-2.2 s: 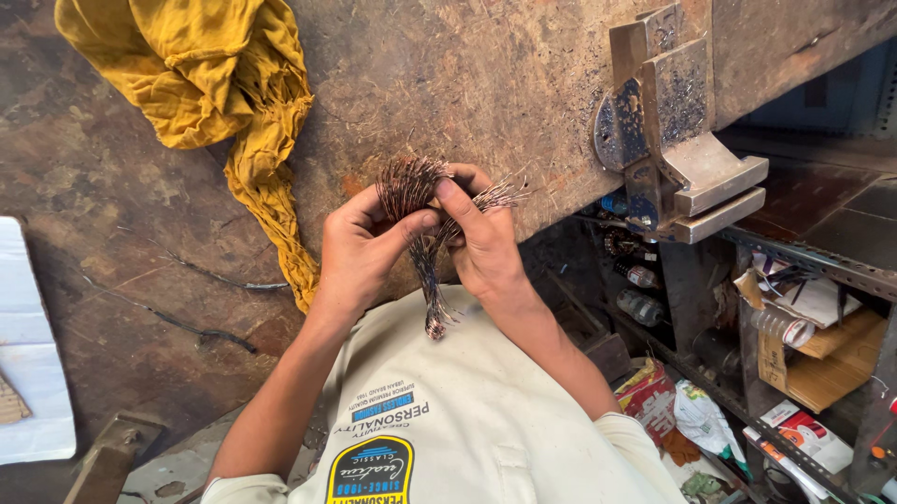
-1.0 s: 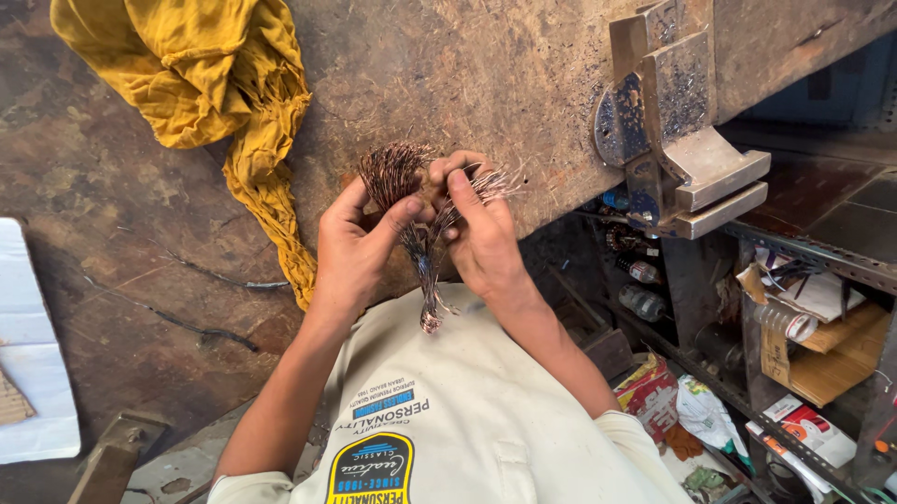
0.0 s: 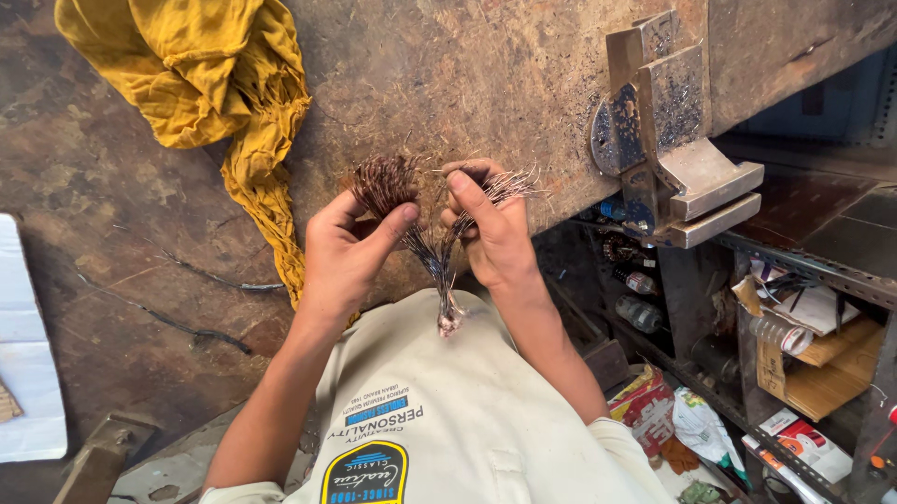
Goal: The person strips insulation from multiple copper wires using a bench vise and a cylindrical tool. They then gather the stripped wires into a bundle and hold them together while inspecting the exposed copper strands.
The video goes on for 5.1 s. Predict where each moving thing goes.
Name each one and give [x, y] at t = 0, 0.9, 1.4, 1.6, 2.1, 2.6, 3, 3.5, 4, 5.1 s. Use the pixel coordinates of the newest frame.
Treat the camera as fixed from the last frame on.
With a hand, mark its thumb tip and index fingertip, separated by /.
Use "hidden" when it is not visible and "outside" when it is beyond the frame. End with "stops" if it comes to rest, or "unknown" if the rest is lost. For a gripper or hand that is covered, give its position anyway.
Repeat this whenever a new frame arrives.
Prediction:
left hand: [410, 212]/[409, 190] [419, 211]/[415, 187] [421, 213]/[416, 191] [422, 214]/[418, 190] [425, 215]/[425, 195] [429, 215]/[428, 193] [424, 212]/[421, 186] stops
right hand: [455, 181]/[456, 173] [456, 178]/[459, 166] [468, 172]/[463, 164] [464, 179]/[451, 162] [457, 185]/[447, 169] [460, 177]/[451, 170] [476, 169]/[461, 169] [494, 167]/[455, 165] [482, 173]/[463, 175] [447, 181]/[449, 161]

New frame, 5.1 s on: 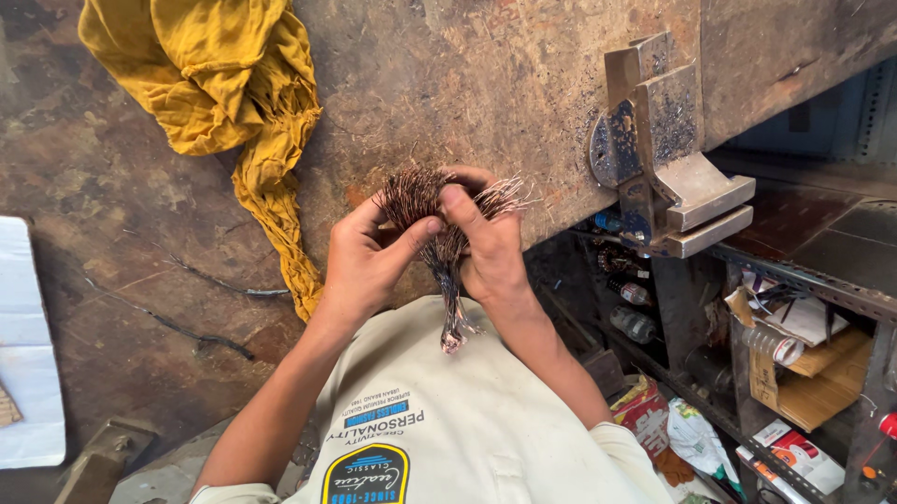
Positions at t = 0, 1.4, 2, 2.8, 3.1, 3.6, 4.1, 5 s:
right hand: [451, 193]/[453, 174] [453, 204]/[459, 164] [453, 199]/[475, 187] [451, 199]/[477, 189] [467, 188]/[474, 170] [443, 207]/[444, 192] [467, 189]/[455, 172] [447, 199]/[450, 183]

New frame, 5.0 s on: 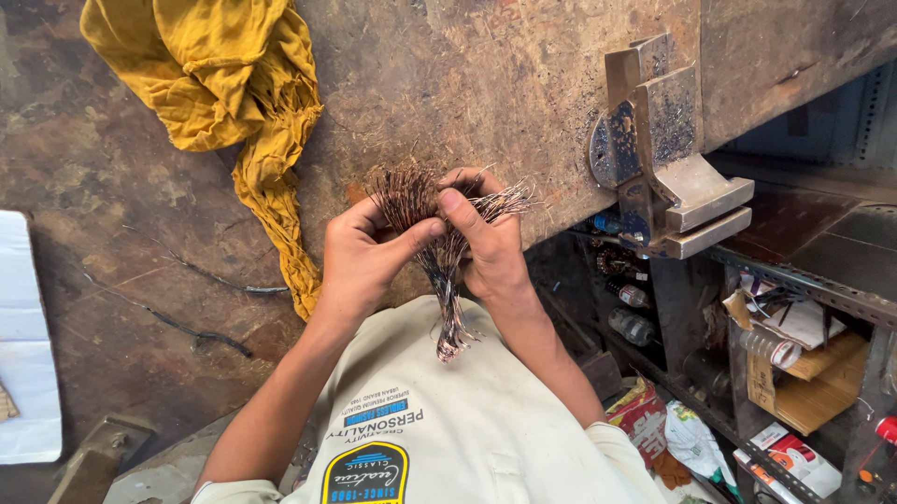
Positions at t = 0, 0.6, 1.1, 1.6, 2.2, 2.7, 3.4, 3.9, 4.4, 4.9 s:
right hand: [449, 198]/[453, 182] [443, 207]/[449, 189] [451, 198]/[451, 181] [465, 188]/[460, 179] [480, 182]/[471, 171] [466, 191]/[465, 181] [461, 192]/[460, 179] [446, 200]/[450, 190] [448, 204]/[444, 184] [442, 207]/[448, 191]

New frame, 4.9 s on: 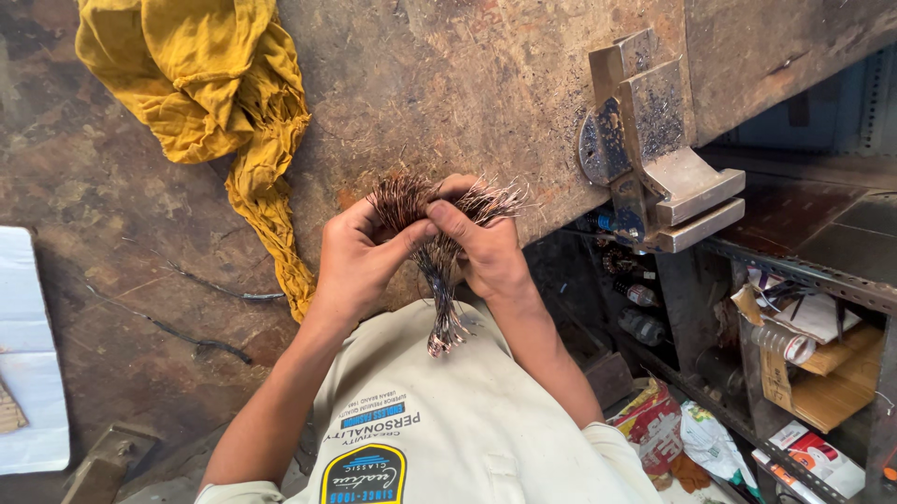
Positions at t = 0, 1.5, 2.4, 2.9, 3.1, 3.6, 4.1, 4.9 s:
right hand: [435, 208]/[441, 192] [457, 197]/[459, 186] [465, 188]/[465, 179] [466, 187]/[464, 175] [472, 178]/[468, 168] [455, 201]/[453, 170] [460, 189]/[468, 170] [473, 191]/[478, 163]

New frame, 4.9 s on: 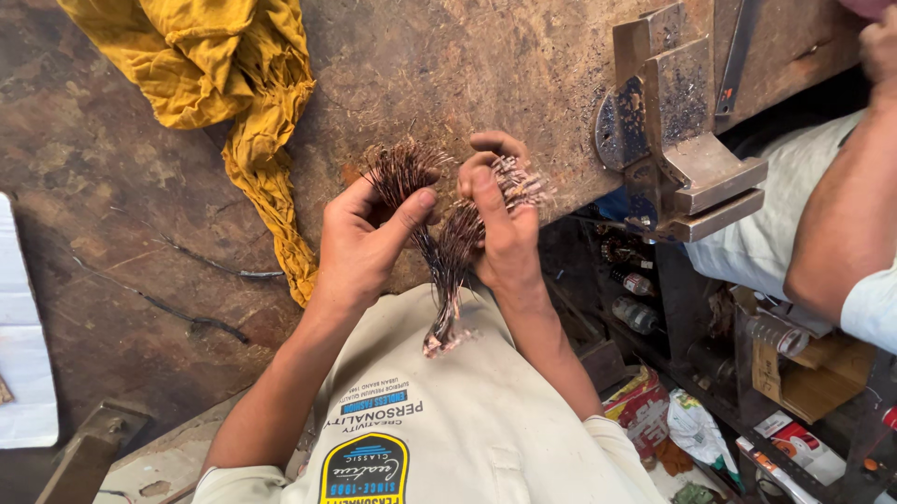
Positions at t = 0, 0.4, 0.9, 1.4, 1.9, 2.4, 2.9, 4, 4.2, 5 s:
bundle of copper wires: [447, 246] [439, 255] [428, 277] [423, 326] [410, 356] [399, 353] [389, 344] [401, 332] [399, 333] [392, 329]
left hand: [427, 198]/[429, 177] [424, 204]/[427, 179] [417, 226]/[417, 197] [412, 286]/[414, 253] [395, 317]/[398, 284] [387, 311]/[388, 283] [377, 304]/[379, 277] [374, 297]/[373, 256] [373, 296]/[373, 257] [365, 289]/[366, 253]
right hand: [478, 174]/[483, 144] [460, 196]/[480, 164] [449, 220]/[469, 187] [450, 256]/[478, 224] [424, 285]/[450, 236] [414, 286]/[443, 260] [414, 275]/[441, 243] [421, 248]/[434, 230] [426, 260]/[419, 200] [414, 252]/[408, 234]

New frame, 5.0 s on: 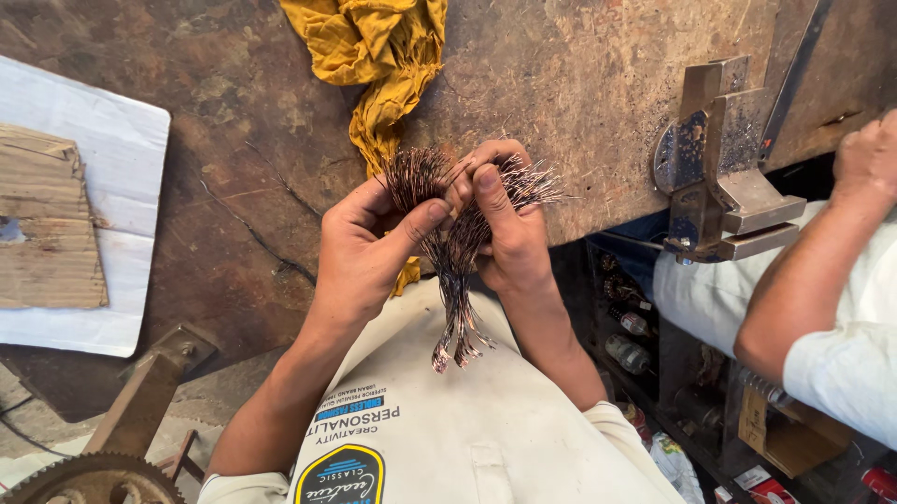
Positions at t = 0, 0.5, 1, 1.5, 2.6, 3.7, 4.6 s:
right hand: [489, 178]/[480, 169] [475, 178]/[472, 164] [461, 190]/[462, 165] [483, 172]/[472, 153] [474, 184]/[472, 170] [473, 187]/[467, 167] [461, 191]/[463, 173]

